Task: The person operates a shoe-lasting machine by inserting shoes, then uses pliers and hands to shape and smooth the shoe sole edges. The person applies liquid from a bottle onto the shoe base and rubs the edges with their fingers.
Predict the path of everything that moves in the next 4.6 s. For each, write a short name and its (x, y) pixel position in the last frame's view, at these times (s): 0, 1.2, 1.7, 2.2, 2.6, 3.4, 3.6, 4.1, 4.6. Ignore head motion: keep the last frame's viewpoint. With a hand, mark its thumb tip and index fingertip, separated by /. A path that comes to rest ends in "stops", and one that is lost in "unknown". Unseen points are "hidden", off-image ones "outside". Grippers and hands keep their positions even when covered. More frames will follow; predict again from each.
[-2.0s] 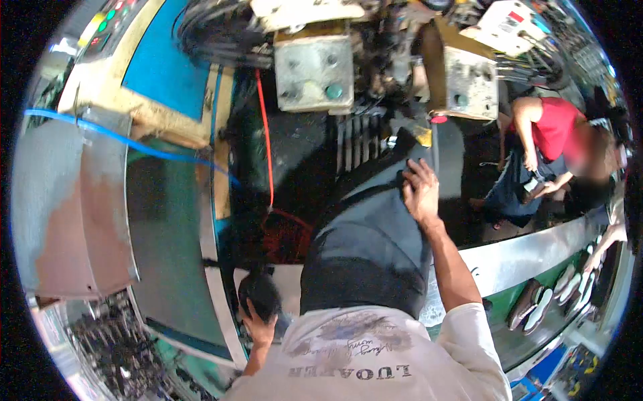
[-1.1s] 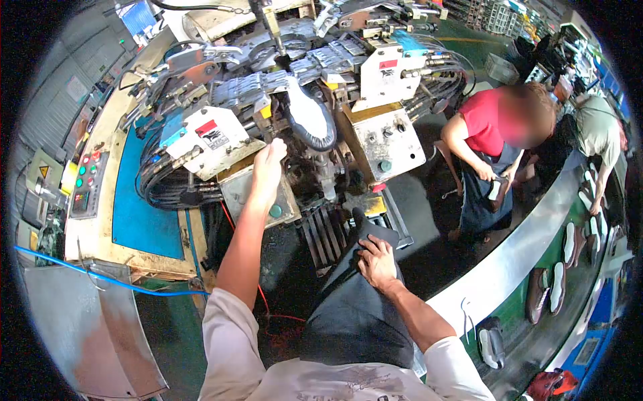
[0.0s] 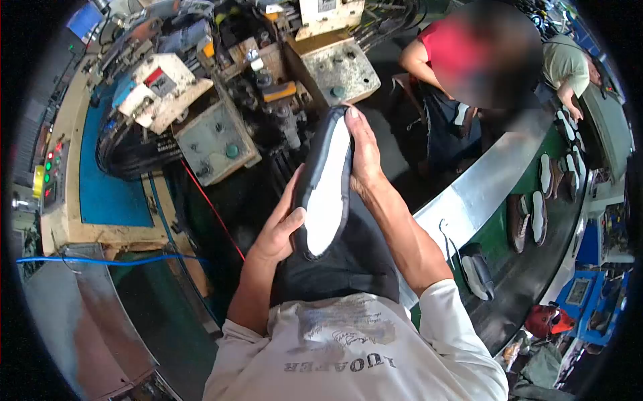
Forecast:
black shoe with white insole: (325, 183) (156, 298) (151, 288) stops
black shoe with white insole: (476, 273) hidden (469, 272) (463, 283) (470, 263) (328, 223) (319, 225) (313, 228) (305, 226)
left hand: (308, 205)/(304, 163) (180, 307)/(172, 300) (232, 342)/(223, 336) (215, 308)/(212, 305) (385, 249)/(390, 221) (311, 235)/(313, 223) (302, 234)/(299, 204) (309, 194)/(308, 174) (300, 192)/(297, 178)
right hand: (346, 111)/(335, 105) (382, 199)/(380, 194) (472, 288)/(482, 276) (460, 282)/(480, 279) (476, 271)/(475, 267) (355, 212)/(343, 208) (345, 218)/(337, 210) (316, 209)/(332, 172) (306, 211)/(318, 172)

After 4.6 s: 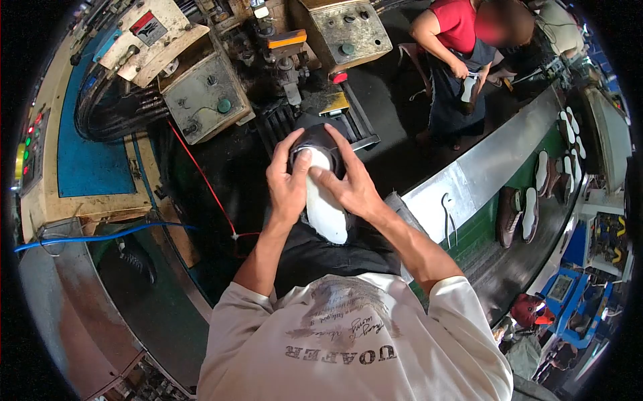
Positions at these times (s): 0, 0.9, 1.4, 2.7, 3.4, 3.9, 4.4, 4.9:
black shoe with white insole: (323, 190) (333, 184) (330, 184) (336, 170) (283, 22) outside (281, 22) (282, 22)
left hand: (306, 150)/(302, 134) (304, 144)/(310, 130) (319, 141)/(319, 124) (307, 127)/(308, 118) (275, 171)/(277, 164) (291, 191)/(296, 187) stops
right hand: (313, 173)/(328, 129) (331, 149)/(327, 122) (326, 147)/(327, 123) (355, 228)/(332, 204) (317, 101)/(292, 50) (265, 46)/(250, 14) (282, 80)/(286, 76) (277, 77)/(282, 71)

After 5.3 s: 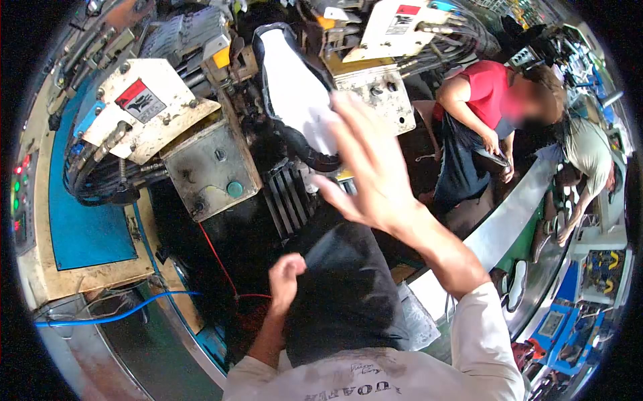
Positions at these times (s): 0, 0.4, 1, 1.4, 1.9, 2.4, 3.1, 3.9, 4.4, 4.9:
black shoe with white insole: (297, 95) (287, 69) (292, 86) (266, 26) (263, 4) (299, 43) stops
brown shoe with white insole: (479, 312) (479, 312) (479, 312) (479, 312) (479, 312) (479, 312) (470, 323) (459, 337) (385, 326) (375, 316)
left hand: (294, 259)/(300, 259) (320, 90)/(327, 70) (282, 225)/(284, 218) (291, 205)/(296, 200) (289, 207)/(294, 201) (354, 241)/(360, 235) (372, 266)/(381, 259) (415, 280)/(424, 269) (367, 273)/(371, 260) (335, 268)/(354, 247)
right hand: (323, 175)/(331, 121) (302, 166)/(291, 126) (301, 161)/(280, 114) (266, 72)/(252, 32) (259, 51)/(252, 22) (406, 268)/(413, 251) (463, 317)/(478, 307) (456, 339)/(466, 336) (374, 321)/(395, 272) (387, 287)/(377, 256)

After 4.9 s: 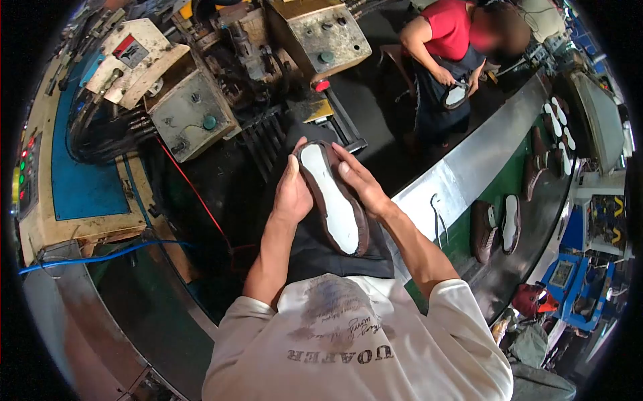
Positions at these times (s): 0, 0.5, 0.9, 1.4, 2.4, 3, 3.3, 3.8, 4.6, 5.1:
black shoe with white insole: outside outside outside outside (155, 120) (197, 204) (208, 166) (219, 133) (232, 135) (174, 270)
brown shoe with white insole: (333, 197) (333, 192) (320, 182) (318, 178) outside (224, 6) outside outside outside outside
left hand: (287, 154)/(309, 139) (318, 160)/(304, 147) (290, 148)/(287, 140) (285, 146)/(285, 141) (144, 158)/(183, 129) (184, 218)/(221, 197) (198, 190)/(233, 177) (207, 163)/(240, 157) (234, 167)/(230, 138) (190, 271)/(185, 268)
right hand: (341, 164)/(333, 146) (328, 189)/(338, 152) (343, 236)/(320, 211) (343, 232)/(323, 207) (252, 44)/(236, 16) (228, 63)/(221, 26) (211, 32)/(207, 1) (198, 11)/outside (265, 150)/(269, 135) (282, 207)/(279, 202)

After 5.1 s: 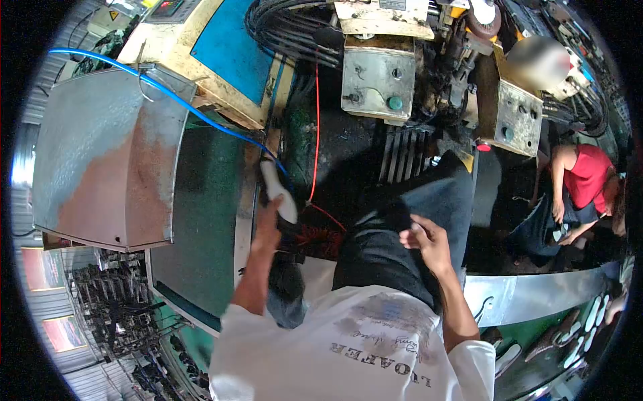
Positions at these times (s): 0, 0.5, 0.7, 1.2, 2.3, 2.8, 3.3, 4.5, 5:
black shoe with white insole: (276, 190) (210, 149) hidden hidden hidden hidden hidden hidden hidden
brown shoe with white insole: (490, 339) (490, 339) (490, 339) (479, 350) (464, 238) (457, 247) (463, 250) (467, 256) (462, 259)
left hand: (283, 200)/(274, 191) (284, 145)/(280, 137) (319, 153)/(314, 144) (325, 176)/(325, 166) (446, 238)/(443, 214) (442, 241)/(445, 213) (464, 206)/(466, 194) (457, 205)/(465, 197) (457, 225)/(459, 207)
right hand: (414, 225)/(410, 216) (477, 263)/(474, 254) (488, 328)/(494, 325) (476, 344)/(477, 352) (474, 242)/(465, 246) (453, 267)/(458, 249) (456, 223)/(472, 202) (464, 229)/(476, 206) (461, 229)/(472, 209)

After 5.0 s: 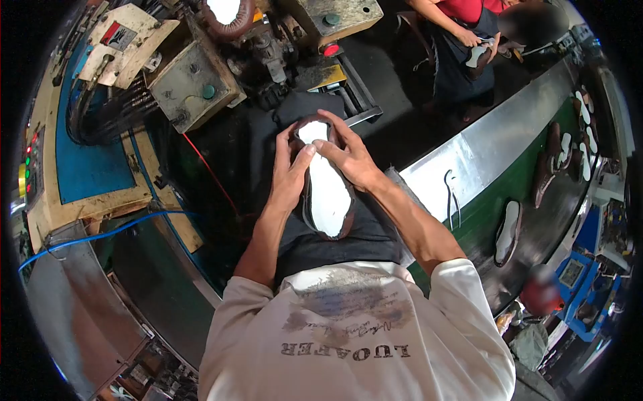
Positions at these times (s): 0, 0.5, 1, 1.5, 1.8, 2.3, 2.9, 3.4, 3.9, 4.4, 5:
brown shoe with white insole: (323, 177) (301, 137) (301, 151) (304, 152) (302, 148) (303, 148) (305, 147) stops
metal pliers: (452, 197) (452, 197) (449, 195) (358, 161) (302, 182) (320, 173) (310, 161) (324, 159) (323, 160) (322, 151) (324, 149)
left hand: (309, 144)/(304, 125) (290, 172)/(285, 147) (300, 185)/(288, 159) (308, 188)/(283, 162) (310, 189)/(282, 163) (304, 186)/(291, 158) (303, 181)/(286, 161) (294, 168)/(291, 154) (301, 174)/(290, 156) (298, 166)/(289, 151) (298, 157)/(287, 146)
right hand: (316, 144)/(321, 115) (319, 93)/(317, 83) (442, 207)/(456, 200) (369, 172)/(374, 185) (329, 186)/(336, 177) (337, 180)/(354, 174) (331, 168)/(340, 157) (340, 169)/(355, 163) (342, 169)/(356, 164) (341, 161)/(355, 160) (340, 160)/(355, 156)

